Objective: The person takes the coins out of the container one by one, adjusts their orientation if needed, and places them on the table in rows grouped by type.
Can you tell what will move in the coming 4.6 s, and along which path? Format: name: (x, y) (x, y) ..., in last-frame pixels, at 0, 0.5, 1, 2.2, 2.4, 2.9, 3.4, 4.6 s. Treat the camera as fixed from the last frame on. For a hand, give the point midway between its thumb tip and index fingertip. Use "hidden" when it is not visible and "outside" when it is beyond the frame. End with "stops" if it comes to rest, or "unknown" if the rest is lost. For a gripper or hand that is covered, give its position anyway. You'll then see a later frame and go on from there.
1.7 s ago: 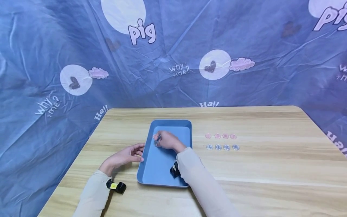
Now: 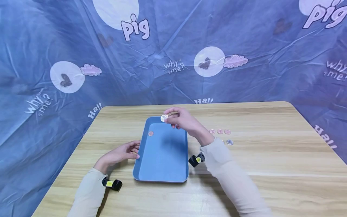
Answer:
silver coin: (164, 118) (181, 117) (203, 121) (240, 141) stops
right hand: (166, 118) (184, 118) (207, 121) (245, 141) (244, 143) (244, 144) (244, 144) (239, 128)

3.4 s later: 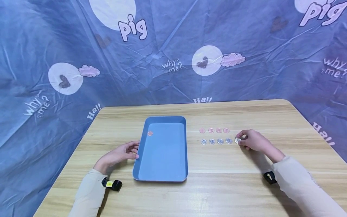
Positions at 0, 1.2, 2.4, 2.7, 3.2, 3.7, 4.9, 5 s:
right hand: (243, 142) (237, 127) (183, 110) (174, 109) (161, 113) (155, 121) (152, 132) (152, 133)

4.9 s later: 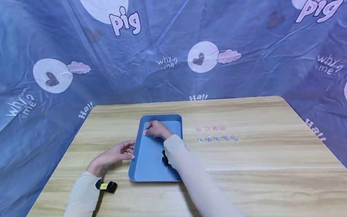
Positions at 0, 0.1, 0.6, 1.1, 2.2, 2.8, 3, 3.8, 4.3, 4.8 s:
copper coin: (145, 133) (145, 132) (145, 132) (146, 132) (142, 128) (142, 118) (145, 117) (182, 112) (203, 116) (220, 119)
right hand: (147, 132) (147, 132) (146, 133) (148, 135) (141, 127) (142, 117) (146, 116) (184, 112) (207, 115) (224, 120)

